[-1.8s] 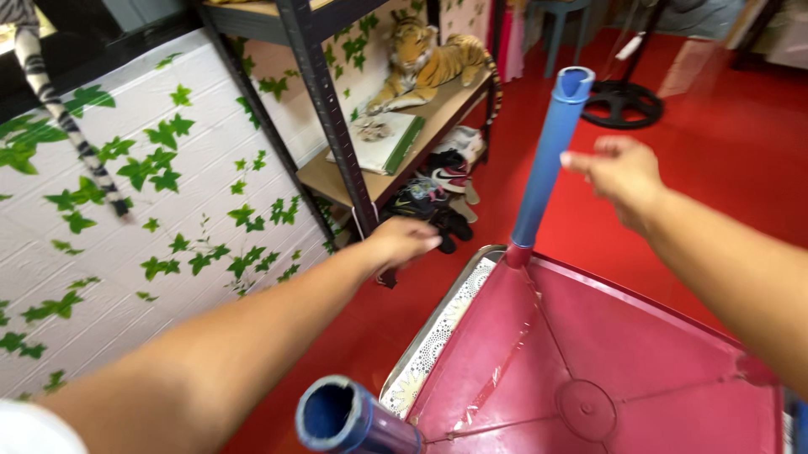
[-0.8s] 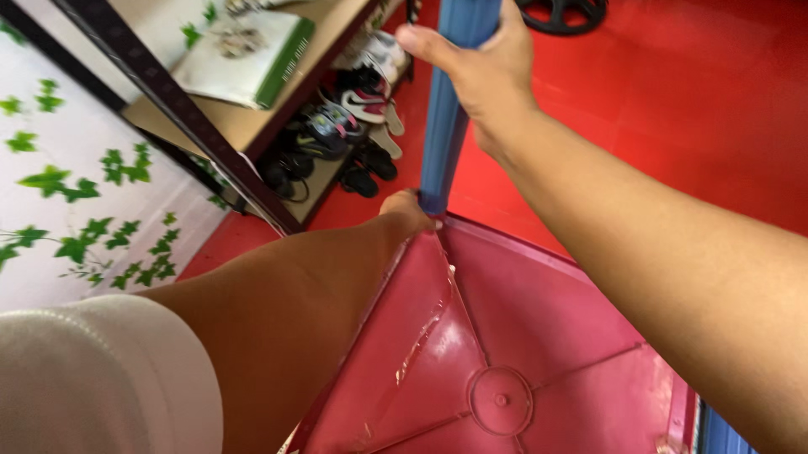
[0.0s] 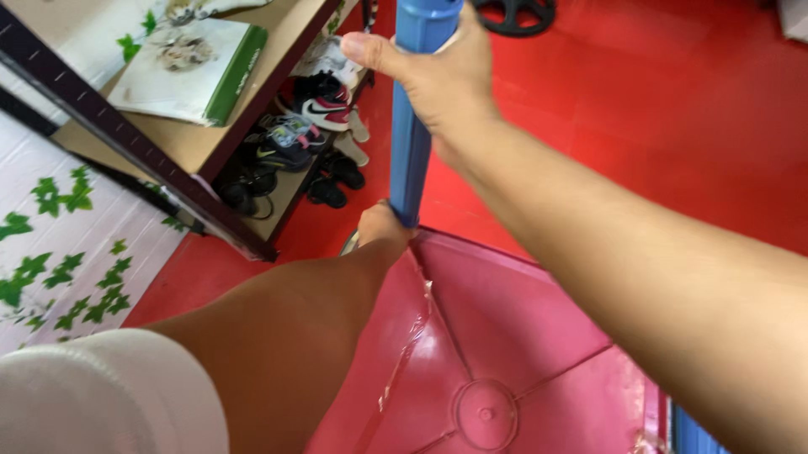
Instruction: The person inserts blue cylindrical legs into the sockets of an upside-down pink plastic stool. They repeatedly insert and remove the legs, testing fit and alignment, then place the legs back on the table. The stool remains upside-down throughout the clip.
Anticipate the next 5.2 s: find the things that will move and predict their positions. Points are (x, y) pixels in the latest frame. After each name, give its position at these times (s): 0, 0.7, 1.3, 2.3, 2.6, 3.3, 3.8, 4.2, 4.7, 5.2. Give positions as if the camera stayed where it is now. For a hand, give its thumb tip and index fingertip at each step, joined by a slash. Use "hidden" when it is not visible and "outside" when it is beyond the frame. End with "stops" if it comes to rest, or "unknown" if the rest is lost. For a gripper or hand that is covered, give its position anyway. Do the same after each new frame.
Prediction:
blue plastic stool leg: (414, 116) (412, 106) (413, 107) (442, 12) (480, 131) outside outside outside outside hidden
left hand: (417, 233)/(398, 215) (413, 231)/(395, 215) (407, 236)/(395, 218) (373, 153)/(392, 179) (388, 49)/(454, 89) (783, 175)/(718, 216) outside outside outside outside
right hand: (370, 52)/(415, 13) (355, 62)/(394, 2) (400, 105)/(377, 44) (446, 10)/outside (461, 201)/(481, 67) outside outside outside outside outside

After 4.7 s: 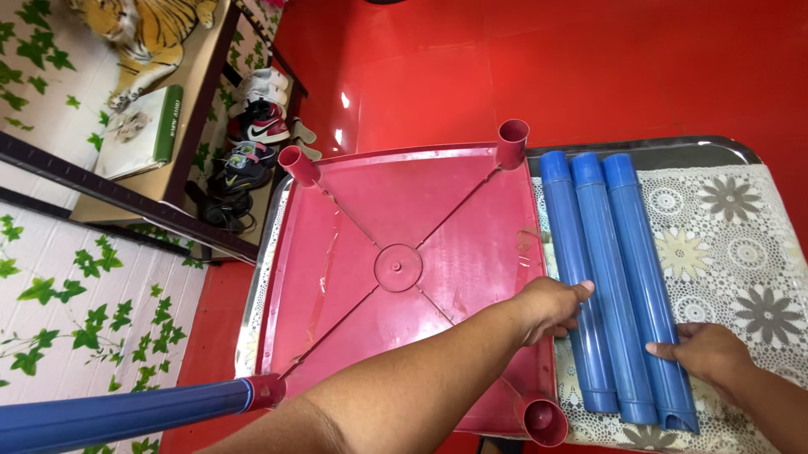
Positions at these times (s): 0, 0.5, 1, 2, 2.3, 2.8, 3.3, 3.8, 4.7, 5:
blue plastic stool leg: (645, 288) (193, 378) stops
blue plastic stool leg: (124, 412) (124, 412) (124, 412) (110, 372) (82, 382) (211, 342) (218, 345) (258, 331) (252, 346) (248, 362)
left hand: (592, 285)/(576, 299) (503, 259)/(461, 220) (365, 343)/(337, 307) (260, 375)/(277, 378) (276, 358)/(293, 353) (256, 365)/(274, 362) (248, 366)/(264, 371) (237, 374)/(253, 373) (247, 371)/(264, 376) (235, 374)/(251, 377)
right hand: (652, 348)/(676, 336) (619, 310)/(658, 259) (431, 331)/(416, 253) outside outside (139, 384)/(118, 423) (140, 387)/(116, 421) (172, 376)/(156, 397) (156, 381)/(148, 406) (134, 409)/(139, 429)

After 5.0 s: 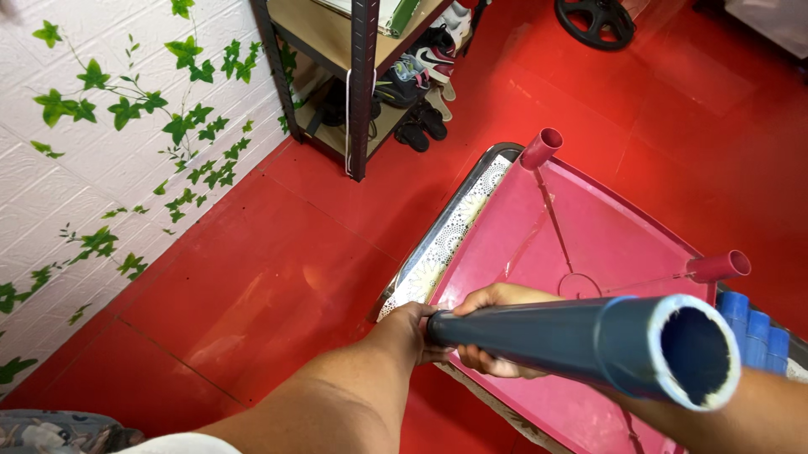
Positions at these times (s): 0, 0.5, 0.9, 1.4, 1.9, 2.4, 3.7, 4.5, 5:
blue plastic stool leg: (574, 340) (656, 362) (589, 341) (721, 359) outside outside outside outside outside
blue plastic stool leg: (732, 323) (732, 323) (732, 323) (732, 323) (732, 323) (732, 323) (732, 323) (745, 405) (757, 418)
left hand: (431, 305)/(446, 319) (427, 307)/(436, 320) (426, 249)/(427, 264) (772, 244)/(721, 243) outside outside outside outside/(704, 445) outside/(702, 446)
right hand: (458, 315)/(460, 340) (506, 326)/(501, 316) (551, 333)/(585, 246) (682, 362)/outside outside outside outside outside outside

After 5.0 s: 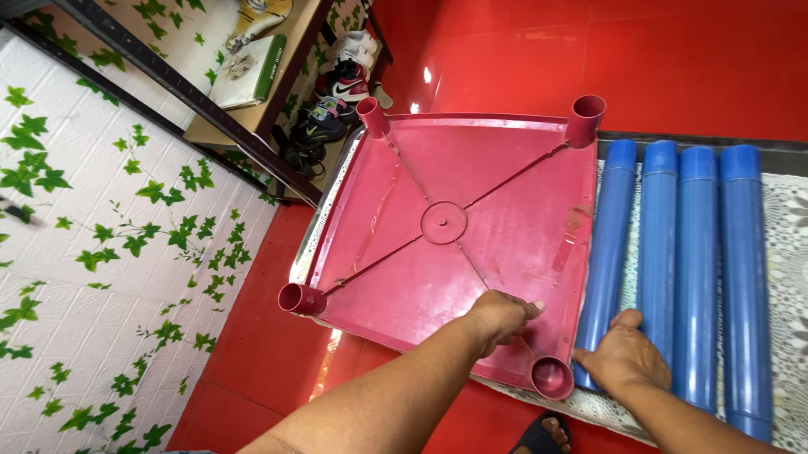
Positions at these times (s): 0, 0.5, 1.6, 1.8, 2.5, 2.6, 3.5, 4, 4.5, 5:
blue plastic stool leg: (605, 259) (639, 252) outside outside outside outside outside outside stops
left hand: (542, 305)/(529, 312) (560, 263)/(544, 274) (645, 1)/outside outside (609, 6)/outside (607, 5)/outside outside outside outside outside
right hand: (570, 350)/(625, 328) (643, 320)/(704, 271) outside outside outside outside outside outside outside outside

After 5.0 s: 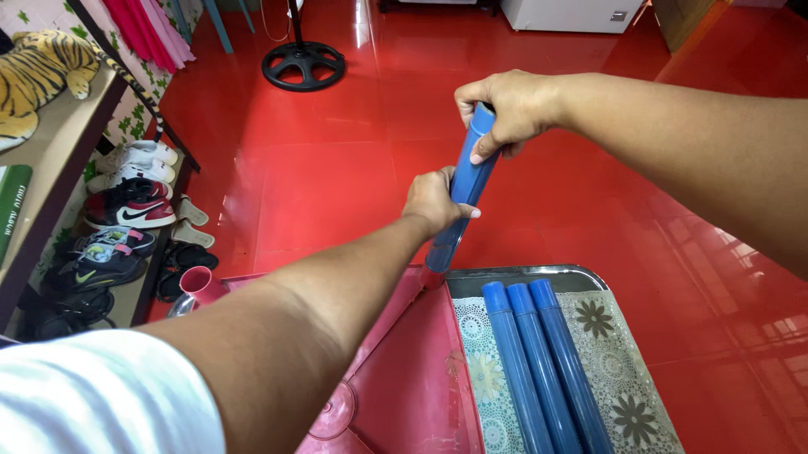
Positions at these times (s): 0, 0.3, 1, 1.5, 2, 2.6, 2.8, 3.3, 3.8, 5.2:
blue plastic stool leg: (543, 370) (543, 370) (543, 370) (543, 370) (543, 370) (543, 370) (543, 370) (582, 373) (471, 325) (159, 191)
left hand: (475, 217)/(461, 183) (476, 215)/(455, 176) (463, 290)/(433, 195) (481, 425)/(449, 333) outside/(427, 389) outside/(436, 405) outside/(451, 402) outside/(496, 379) outside/(481, 397) (158, 246)/(138, 205)
right hand: (475, 161)/(481, 127) (470, 162)/(475, 107) (521, 327)/(560, 231) outside/(599, 443) outside outside outside outside/(714, 403) outside/(656, 356) (16, 170)/(49, 107)

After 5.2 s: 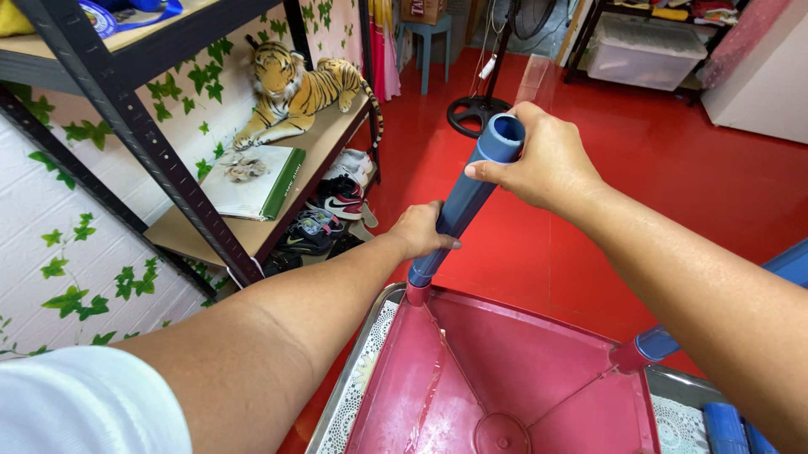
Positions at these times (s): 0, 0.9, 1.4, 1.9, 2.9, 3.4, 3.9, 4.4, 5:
blue plastic stool leg: (760, 440) (760, 440) (760, 440) (760, 440) (760, 440) (760, 440) outside outside outside
blue plastic stool leg: (462, 206) (428, 205) (434, 203) (425, 200) (427, 211) stops
left hand: (458, 248)/(444, 211) (441, 222)/(420, 190) (447, 217)/(434, 184) (435, 216)/(405, 175) (599, 407)/(592, 310) outside outside outside outside
right hand: (475, 175)/(507, 138) (419, 160)/(430, 122) (439, 164)/(436, 135) (434, 182)/(461, 93) outside/(771, 411) outside outside outside unknown

